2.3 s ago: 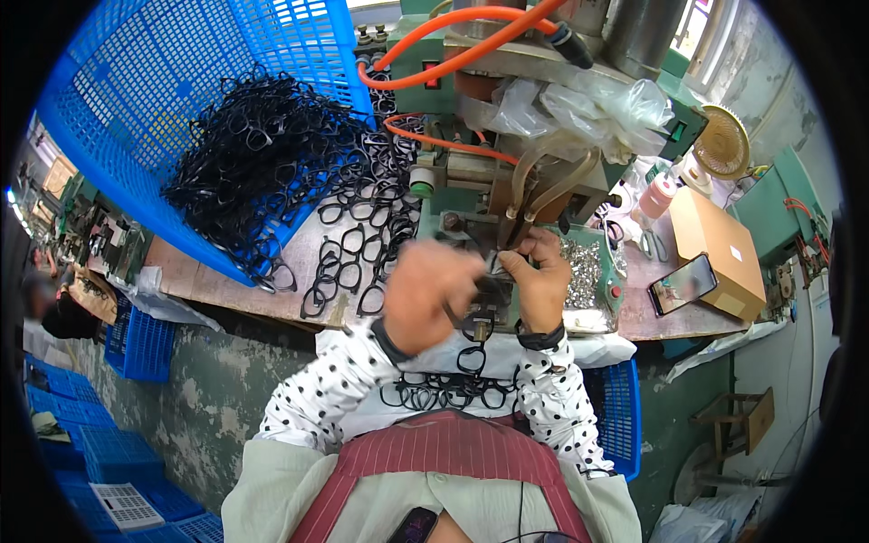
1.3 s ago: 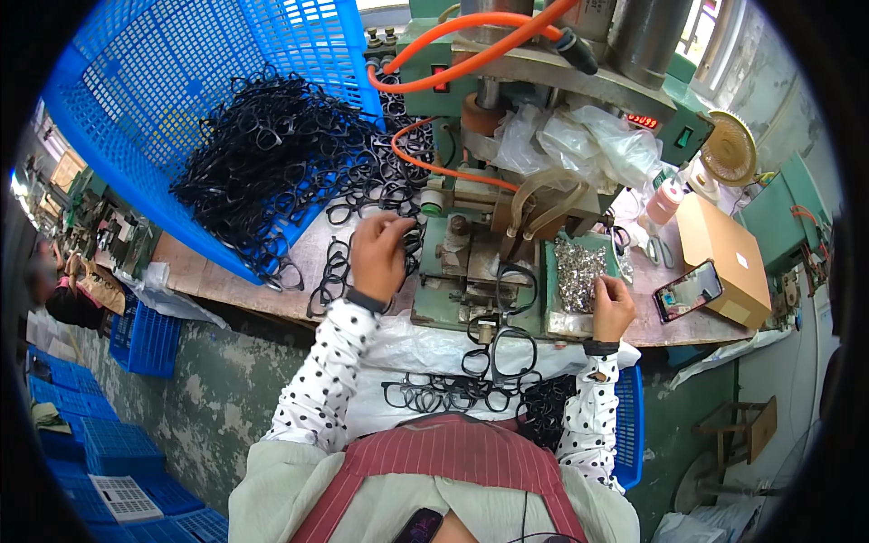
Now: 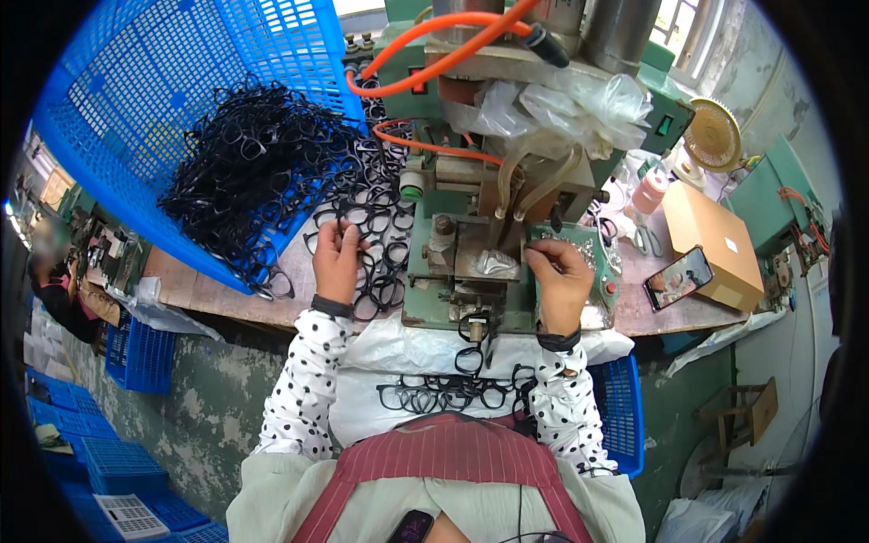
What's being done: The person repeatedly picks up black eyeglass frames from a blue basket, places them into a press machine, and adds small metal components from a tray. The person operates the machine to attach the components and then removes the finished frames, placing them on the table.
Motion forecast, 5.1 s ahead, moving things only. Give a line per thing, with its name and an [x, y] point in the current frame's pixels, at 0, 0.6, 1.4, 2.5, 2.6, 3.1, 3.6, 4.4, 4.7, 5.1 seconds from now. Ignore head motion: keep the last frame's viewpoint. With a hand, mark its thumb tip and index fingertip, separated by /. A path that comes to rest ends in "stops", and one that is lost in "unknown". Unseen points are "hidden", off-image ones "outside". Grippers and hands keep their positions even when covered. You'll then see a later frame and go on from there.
black eyeglass frame: [348, 225] [409, 185] [508, 320] [504, 320] [504, 320] hidden hidden hidden hidden hidden
black eyeglass frame: hidden hidden hidden [364, 229] [373, 231] [437, 284] [510, 322] stops
black eyeglass frame: hidden hidden hidden hidden hidden hidden hidden [393, 283] [388, 281] [434, 268]
left hand: [349, 227]/[353, 230] [415, 204]/[419, 188] [497, 332]/[524, 316] [363, 226]/[359, 224] [372, 230]/[368, 226] [450, 291]/[450, 279] [503, 336]/[524, 320] [392, 291]/[403, 281] [383, 273]/[390, 263] [435, 287]/[446, 273]
right hand: [529, 252]/[532, 244] [492, 254]/[520, 232] [574, 271]/[578, 267] [551, 258]/[554, 248] [546, 259]/[548, 248] [498, 254]/[523, 226] [589, 266]/[599, 256] [592, 276]/[593, 272] [592, 276]/[593, 270] [545, 261]/[547, 250]

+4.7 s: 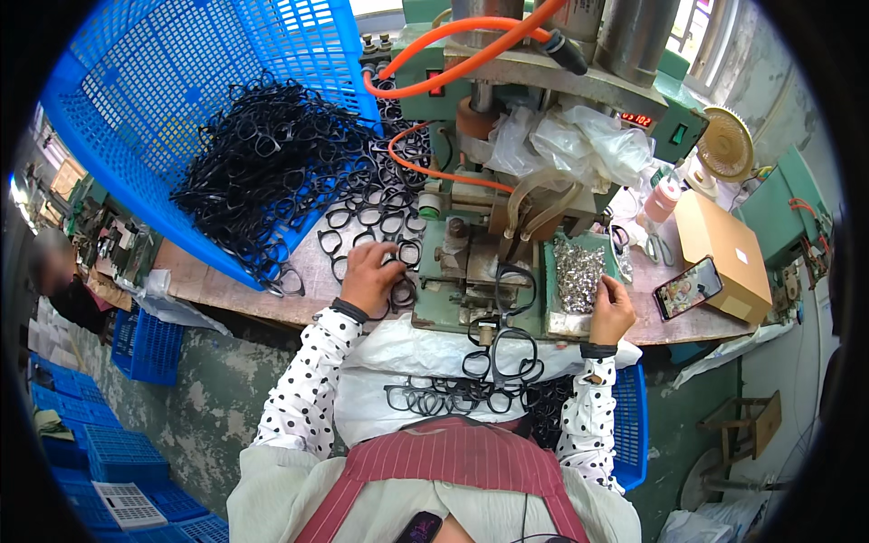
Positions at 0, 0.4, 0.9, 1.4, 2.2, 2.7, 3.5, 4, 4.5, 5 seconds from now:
black eyeglass frame: [399, 282] [446, 271] [496, 325] [502, 322] [517, 324] [517, 324] [517, 324] hidden hidden hidden
black eyeglass frame: hidden hidden hidden hidden [386, 300] [389, 291] [490, 285] [517, 324] stops
bunch of black eyeglass frames: hidden hidden hidden hidden hidden hidden hidden [350, 155] [350, 155] [337, 168]
left hand: [394, 274]/[402, 264] [446, 290]/[457, 276] [497, 350]/[522, 337] [488, 320]/[513, 303] [480, 335]/[499, 318] [384, 281]/[392, 278] [505, 335]/[528, 317] [504, 342]/[538, 331] [507, 341]/[537, 328] [362, 181]/[350, 159]
right hand: [602, 283]/[604, 276] [557, 266]/[558, 256] [508, 258]/[530, 244] [530, 255]/[550, 241] [591, 277]/[594, 275] [593, 275]/[595, 270] [519, 268]/[545, 240] [567, 259]/[587, 238] [586, 278]/[590, 277] [608, 283]/[608, 281]

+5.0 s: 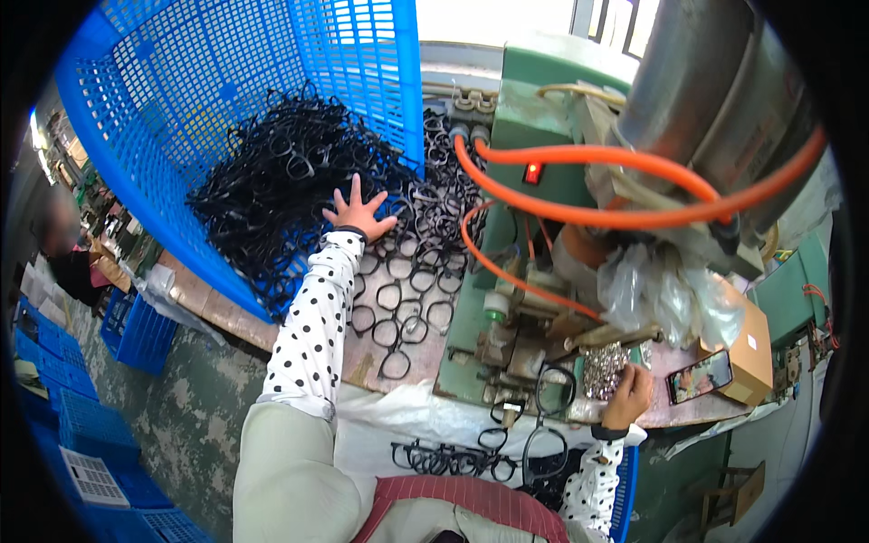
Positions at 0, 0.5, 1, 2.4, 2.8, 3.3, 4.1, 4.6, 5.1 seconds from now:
black eyeglass frame: hidden hidden [391, 362] [541, 413] [542, 412] [540, 413] [540, 413] hidden hidden
black eyeglass frame: hidden hidden hidden hidden hidden [407, 325] [456, 341] [490, 275] [536, 416]
bunch of black eyeglass frames: [373, 206] [406, 270] [419, 331] stops
left hand: [397, 223]/[387, 197] [410, 278]/[412, 268] [390, 351]/[388, 345] [540, 392]/[548, 389] [528, 395]/[534, 387] [405, 330]/[414, 321] [468, 360]/[458, 352] [498, 305]/[507, 290] [521, 430]/[562, 427]
right hand: [628, 370]/[629, 368] [624, 364]/[629, 360] [610, 361]/[613, 356] [609, 363]/[626, 351] [616, 361]/[618, 359] [618, 359]/[623, 361] [564, 369]/[566, 362] [555, 347]/[587, 327] [561, 348]/[597, 325]

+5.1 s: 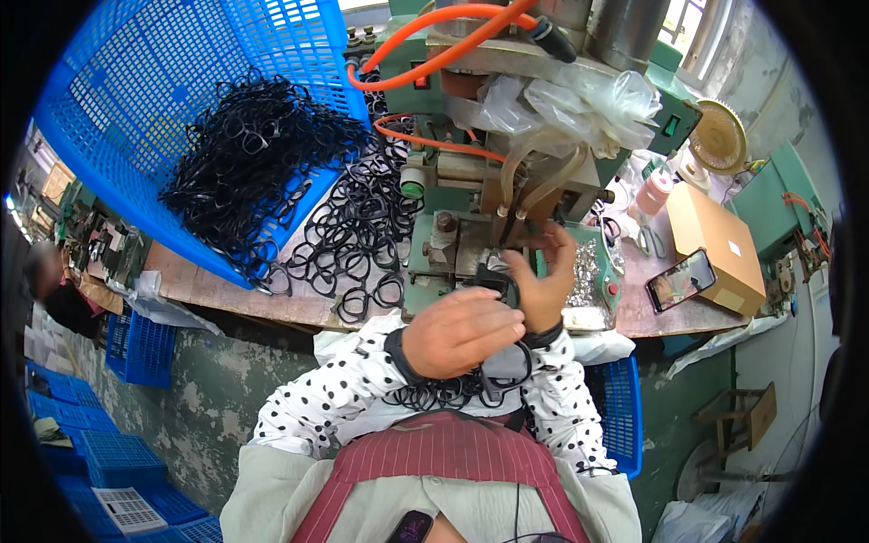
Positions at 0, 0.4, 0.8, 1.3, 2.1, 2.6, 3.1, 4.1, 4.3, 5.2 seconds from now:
black eyeglass frame: hidden hidden hidden hidden [405, 262] [410, 189] [508, 324] [510, 322] [510, 322] hidden
black eyeglass frame: hidden hidden hidden hidden hidden hidden hidden hidden [343, 209] [495, 317]
left hand: [481, 332]/[517, 319] [492, 331]/[525, 317] [474, 337]/[488, 306] [350, 213]/[346, 218] [401, 248]/[397, 222] [413, 197]/[421, 183] [494, 332]/[524, 320] [359, 212]/[347, 213] [352, 207]/[348, 207] [499, 351]/[519, 332]
right hand: [513, 252]/[546, 224] [590, 287]/[603, 281] [592, 273]/[593, 274] [592, 273]/[591, 267] [513, 263]/[516, 248] [501, 257]/[522, 244] [561, 250]/[579, 236] [592, 268]/[597, 264] [592, 267]/[597, 264] [500, 254]/[529, 226]

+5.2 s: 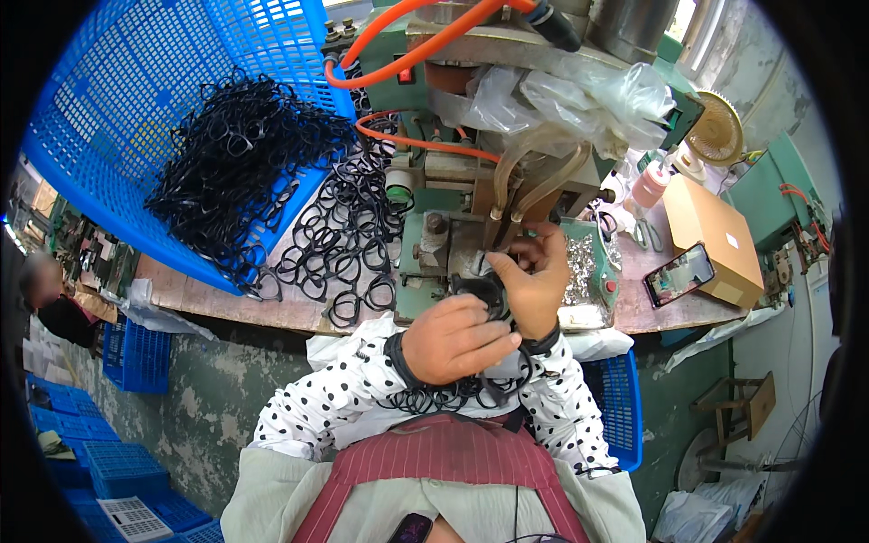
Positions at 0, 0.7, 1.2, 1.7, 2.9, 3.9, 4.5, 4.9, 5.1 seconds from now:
black eyeglass frame: hidden hidden hidden [306, 248] [403, 190] stops
left hand: [493, 355]/[514, 337] [487, 341]/[524, 326] [442, 379]/[450, 334] [307, 253]/[311, 243] [394, 206]/[400, 191] stops
right hand: [491, 254]/[521, 224] [568, 278]/[576, 272] [585, 264]/[588, 260] [582, 265]/[585, 261] [489, 256]/[523, 220] [495, 258]/[522, 214] [483, 283]/[490, 267] [544, 259]/[546, 258] [584, 251]/[586, 247]

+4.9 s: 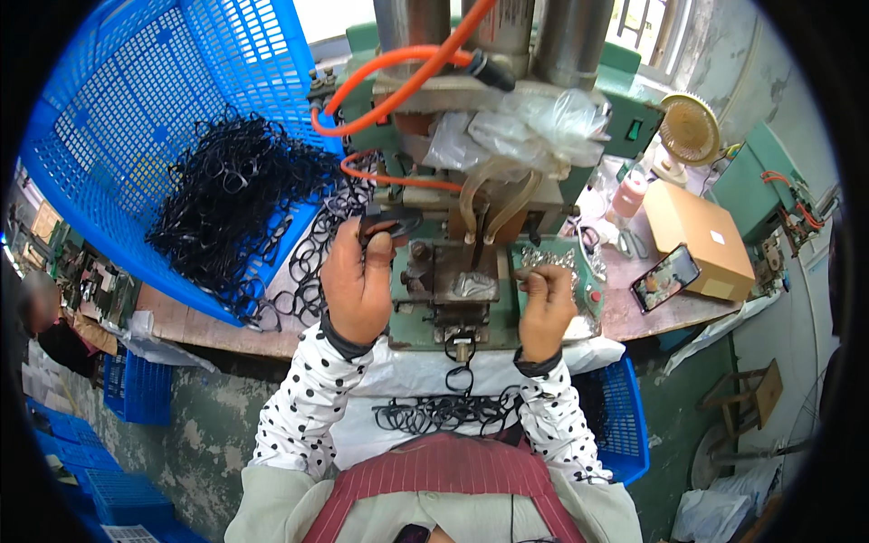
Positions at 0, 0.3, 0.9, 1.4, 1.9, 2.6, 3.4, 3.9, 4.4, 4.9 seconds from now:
black eyeglass frame: [390, 225] [389, 224] [394, 254] [385, 214] [486, 337] [487, 338] [487, 338] [485, 335] hidden hidden
black eyeglass frame: hidden hidden hidden hidden hidden hidden [367, 270] [406, 252] [396, 225] [394, 229]
left hand: [382, 233]/[385, 221] [384, 234]/[386, 221] [385, 262]/[386, 245] [379, 230]/[385, 219] [471, 350]/[504, 335] [414, 313]/[420, 300] [358, 276]/[352, 270] [399, 259]/[398, 243] [391, 237]/[399, 224] [390, 239]/[395, 228]
right hand: [526, 275]/[527, 274] [566, 264]/[568, 261] [497, 278]/[501, 266] [475, 275]/[494, 264] [561, 264]/[571, 254] [569, 281]/[571, 282] [550, 276]/[551, 268] [490, 286]/[507, 256] [473, 276]/[500, 252] [471, 276]/[503, 249]

